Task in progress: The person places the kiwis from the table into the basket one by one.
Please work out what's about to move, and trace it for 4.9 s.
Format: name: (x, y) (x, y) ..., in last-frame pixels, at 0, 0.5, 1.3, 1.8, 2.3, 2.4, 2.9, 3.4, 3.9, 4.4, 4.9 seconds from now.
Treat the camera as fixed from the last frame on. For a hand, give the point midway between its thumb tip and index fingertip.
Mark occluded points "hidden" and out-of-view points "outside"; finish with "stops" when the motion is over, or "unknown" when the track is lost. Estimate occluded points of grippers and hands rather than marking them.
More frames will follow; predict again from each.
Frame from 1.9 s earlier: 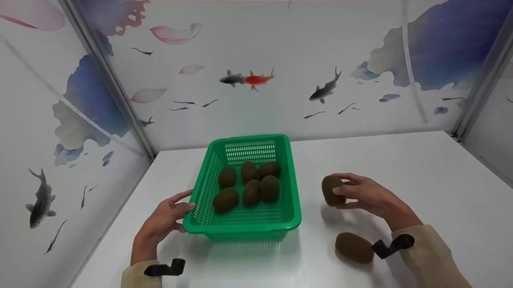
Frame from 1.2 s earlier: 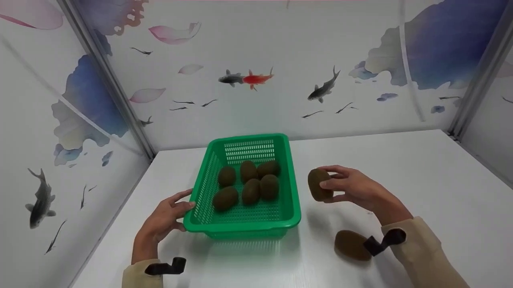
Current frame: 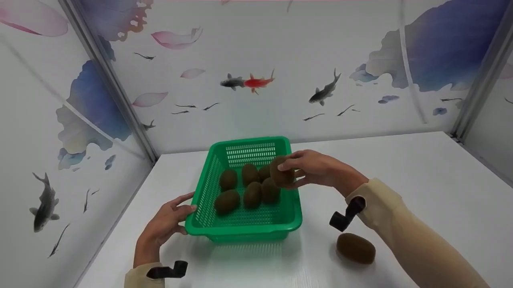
brown kiwi: (282, 172) (263, 174) (239, 190) (234, 201) (232, 211) (224, 222) stops
right hand: (284, 165) (262, 167) (239, 185) (235, 196) (234, 207) (233, 208) (231, 200) (245, 196) (270, 195) (297, 204) (319, 210)

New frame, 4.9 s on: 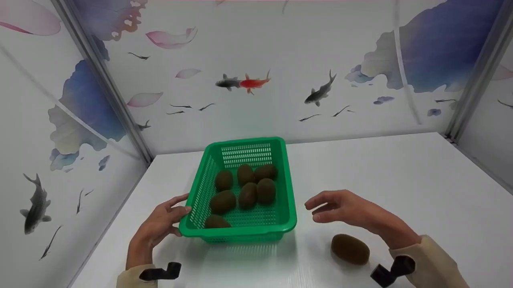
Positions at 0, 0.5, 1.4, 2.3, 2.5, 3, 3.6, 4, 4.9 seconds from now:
brown kiwi: (350, 250) (350, 250) (350, 250) (350, 248) (348, 246) (340, 231) (327, 219) (319, 211) (285, 192)
right hand: (313, 212) (325, 219) (339, 231) (344, 243) (343, 241) (337, 225) (325, 209) (320, 201) (287, 185)

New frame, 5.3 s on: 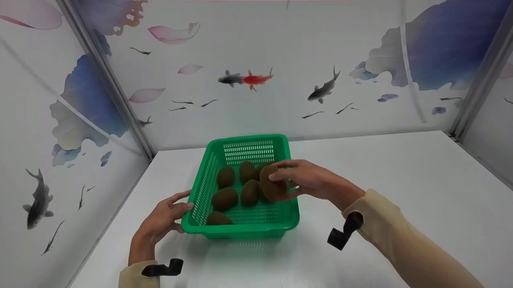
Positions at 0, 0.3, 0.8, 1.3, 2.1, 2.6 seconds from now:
brown kiwi: (273, 183) (264, 181) (254, 181) (245, 188) (243, 203) (246, 208)
right hand: (274, 174) (263, 171) (254, 173) (245, 182) (242, 196) (243, 203)

